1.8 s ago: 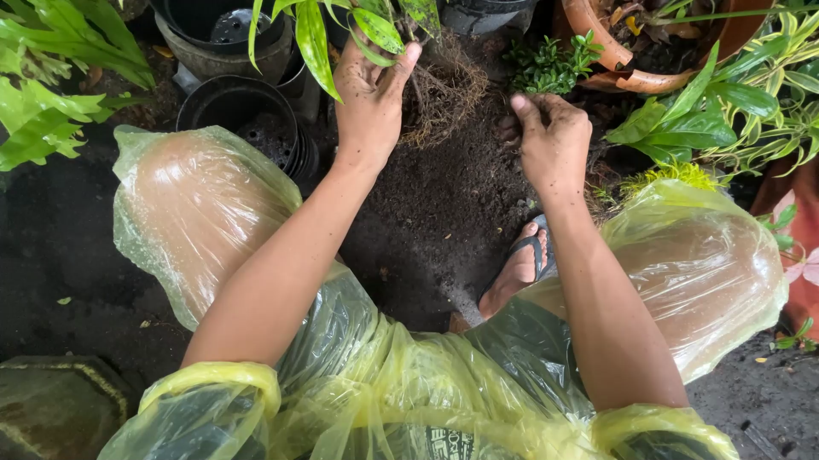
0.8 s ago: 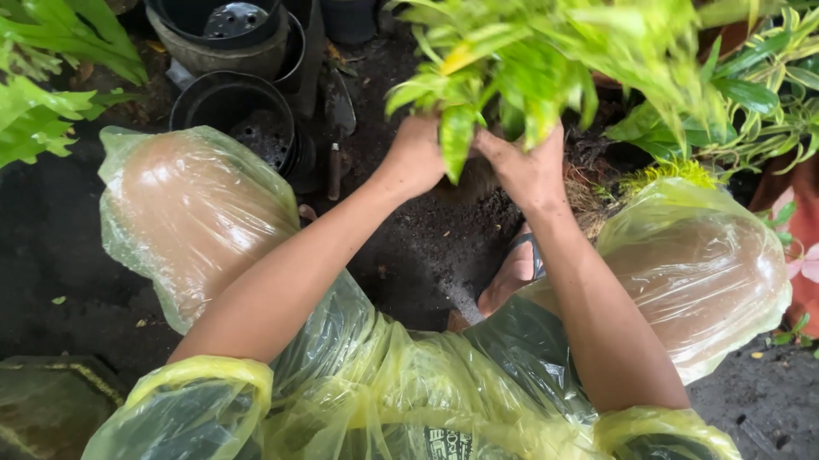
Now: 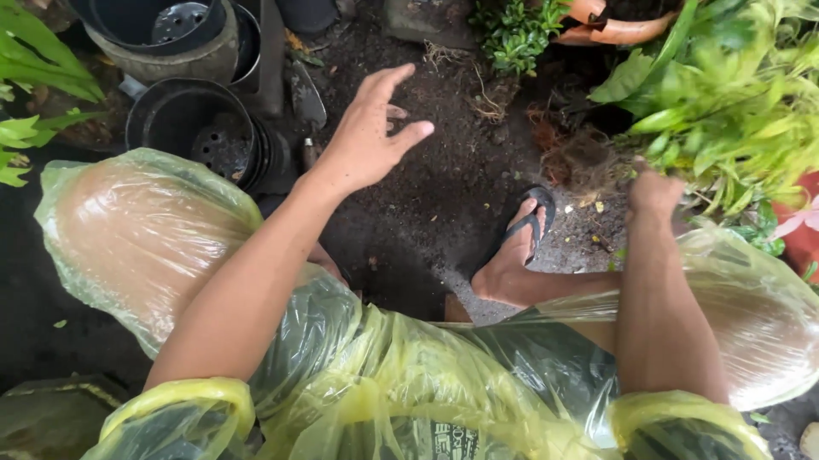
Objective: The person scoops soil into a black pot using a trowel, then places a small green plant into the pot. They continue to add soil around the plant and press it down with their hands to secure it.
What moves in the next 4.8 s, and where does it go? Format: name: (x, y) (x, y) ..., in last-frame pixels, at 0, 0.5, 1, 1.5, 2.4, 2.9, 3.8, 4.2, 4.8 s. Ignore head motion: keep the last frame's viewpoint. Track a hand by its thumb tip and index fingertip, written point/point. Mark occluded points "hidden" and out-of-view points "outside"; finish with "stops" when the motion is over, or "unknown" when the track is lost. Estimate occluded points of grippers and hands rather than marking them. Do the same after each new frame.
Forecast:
large light-green leafy plant with bare roots: (723, 128) (703, 124) stops
black plastic pot: (192, 134) (192, 134) (199, 139) (144, 138) (107, 37) outside (390, 49) (379, 63) (339, 59)
metal trowel with a brown handle: (306, 118) (306, 118) (306, 118) (306, 118) (308, 132) (400, 114) (493, 176) (467, 174) (457, 166)
left hand: (428, 126)/(412, 66) (267, 32)/(281, 48) (173, 158)/(118, 141) (71, 173)/(70, 177) (32, 98)/(14, 100) (205, 30)/(198, 19) (323, 48)/(299, 10) (315, 61)/(298, 54) (279, 63)/(261, 37)
right hand: (630, 168)/(668, 177) (495, 181)/(505, 160) (433, 179)/(442, 155) (328, 200)/(343, 181) (306, 177)/(304, 175) (409, 149)/(408, 104) (516, 179)/(530, 195) (486, 184)/(503, 192) (473, 178)/(486, 178)

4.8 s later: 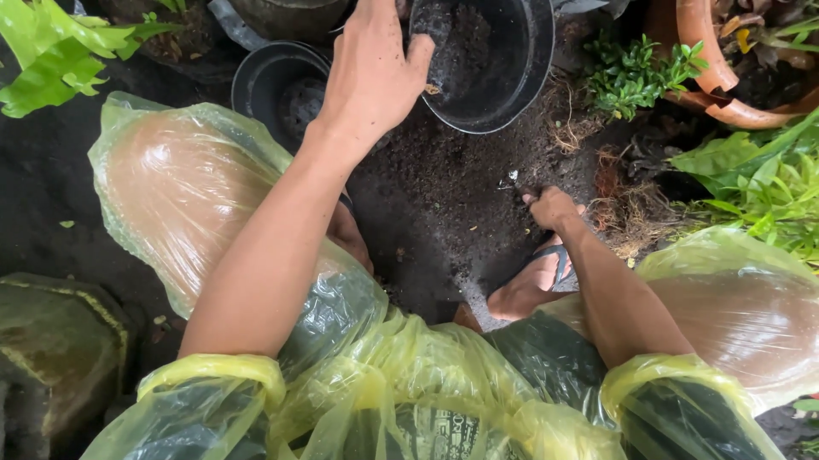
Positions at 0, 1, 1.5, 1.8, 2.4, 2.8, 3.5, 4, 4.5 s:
black plastic pot: (480, 56) (489, 94) (514, 139) (545, 115) (509, 82) (486, 91) (474, 46) (459, 39) (451, 29)
metal trowel with a brown handle: (516, 180) (553, 206) (608, 133) (578, 134) (590, 88) (643, 81) (531, 176) (507, 156) (497, 147)
left hand: (412, 39)/(406, 6) (451, 82)/(443, 38) (481, 124)/(467, 93) (491, 105)/(489, 83) (448, 81)/(445, 59) (427, 93)/(433, 46) (405, 58)/outside (392, 50)/outside (385, 44)/outside
right hand: (526, 195)/(537, 199) (567, 225)/(579, 216) (621, 190)/(625, 171) (596, 188)/(626, 163) (582, 171)/(612, 142) (605, 159)/(620, 146) (533, 196)/(550, 196) (505, 171)/(525, 174) (492, 159)/(512, 175)

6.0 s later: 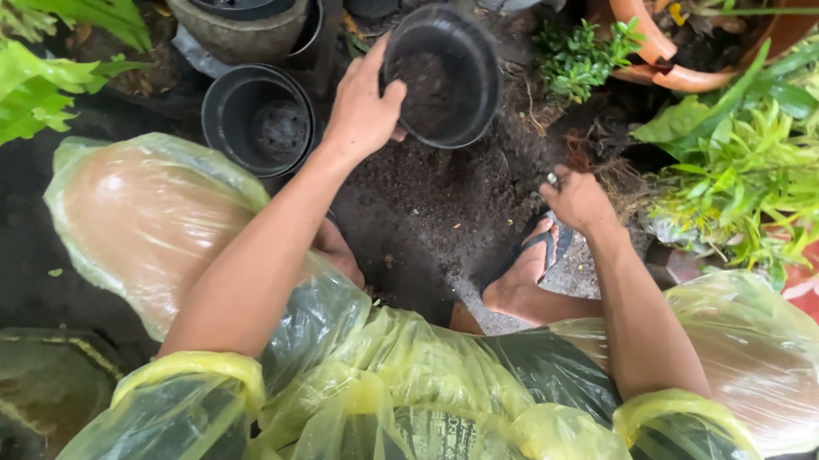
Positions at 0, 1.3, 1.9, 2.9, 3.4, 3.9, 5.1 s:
black plastic pot: (442, 77) (475, 135) (452, 83) (400, 26) (407, 37) (419, 43) (431, 58)
metal trowel with a brown handle: (546, 176) (522, 82) (550, 62) (542, 117) (530, 111) (523, 111) (492, 108)
left hand: (396, 80)/(390, 29) (424, 118)/(423, 77) (392, 97)/(386, 44) (347, 62)/(317, 10) (352, 69)/(329, 16) (357, 75)/(346, 18) (375, 78)/(359, 21)
right hand: (545, 184)/(558, 171) (538, 135)/(561, 131) (550, 114)/(562, 130) (542, 152)/(554, 144) (547, 153)/(556, 151) (537, 152)/(540, 140) (513, 139)/(501, 173)

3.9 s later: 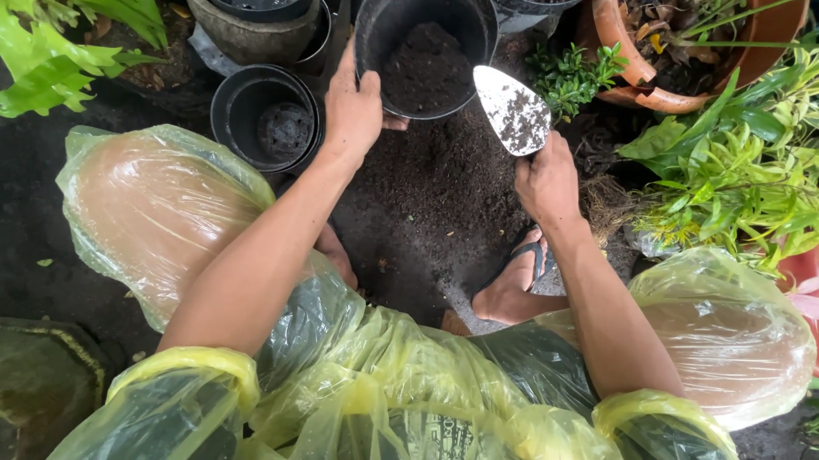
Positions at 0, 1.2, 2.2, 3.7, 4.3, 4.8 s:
black plastic pot: (425, 51) (435, 65) (411, 45) (394, 24) (438, 61) (427, 110)
metal trowel with a brown handle: (518, 121) (490, 114) (490, 155) (539, 143) (481, 148) (510, 129)
left hand: (367, 77)/(359, 25) (383, 81)/(371, 28) (351, 60)/(332, 7) (333, 45)/outside (391, 92)/(402, 26) (375, 109)/(385, 79)
right hand: (530, 160)/(534, 149) (510, 143)/(497, 175) (504, 167)/(507, 201) (532, 161)/(556, 135) (498, 180)/(490, 180) (511, 173)/(520, 134)

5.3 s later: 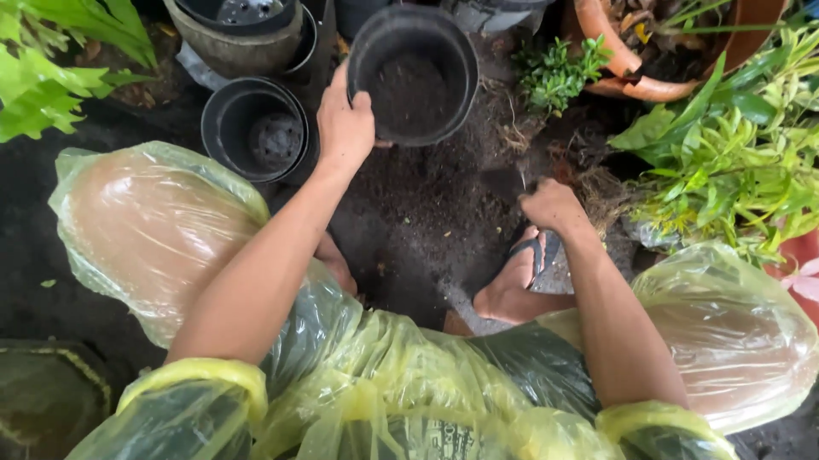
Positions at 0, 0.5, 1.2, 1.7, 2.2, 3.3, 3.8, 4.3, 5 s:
black plastic pot: (412, 75) (393, 48) (419, 65) (445, 110) (441, 116) (435, 153) (434, 144) stops
metal trowel with a brown handle: (514, 183) (535, 164) (531, 170) (527, 201) (527, 201) (527, 201) (527, 201) (527, 201) hidden
small dark-green bushy plant: (558, 77) (558, 77) (558, 77) (558, 77) (558, 77) (555, 93) (676, 7) (601, 43) (480, 102)
left hand: (357, 95)/(351, 56) (351, 80)/(327, 40) (374, 84)/(363, 46) (404, 127)/(393, 91) (408, 136)/(387, 94) (412, 152)/(391, 126) (412, 138)/(398, 116) (402, 131)/(392, 115) (393, 130)/(409, 96)
right hand: (523, 196)/(534, 200) (552, 191)/(548, 164) (528, 211)/(523, 201) (600, 188)/(606, 196) (549, 212)/(550, 212) (532, 119)/(533, 114) (649, 24)/(710, 25) unknown

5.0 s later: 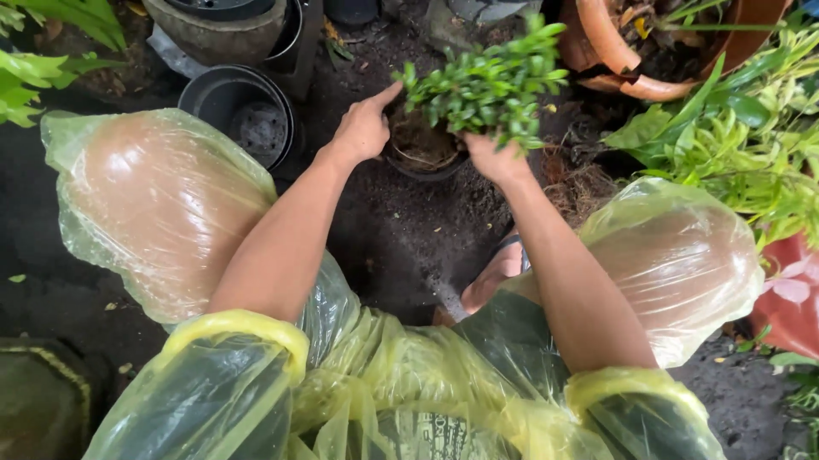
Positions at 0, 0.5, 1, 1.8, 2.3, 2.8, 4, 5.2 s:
metal trowel with a brown handle: hidden hidden hidden (512, 193) (520, 187) (536, 135) (483, 144) (514, 164)
small dark-green bushy plant: (476, 96) (452, 108) (447, 122) (429, 127) (431, 124) (431, 122) (418, 114) (424, 107)
left hand: (383, 118)/(400, 83) (399, 128)/(401, 98) (420, 143)/(400, 80) (397, 138)/(382, 103) (401, 137)/(389, 113) (402, 137)/(389, 115) (395, 138)/(384, 120) (409, 132)/(395, 118)
right hand: (457, 106)/(462, 88) (441, 126)/(441, 119) (448, 151)/(451, 146) (505, 208)/(516, 203) (510, 204)/(516, 192) (539, 166)/(538, 158) (474, 180)/(486, 174) (506, 196)/(515, 191)

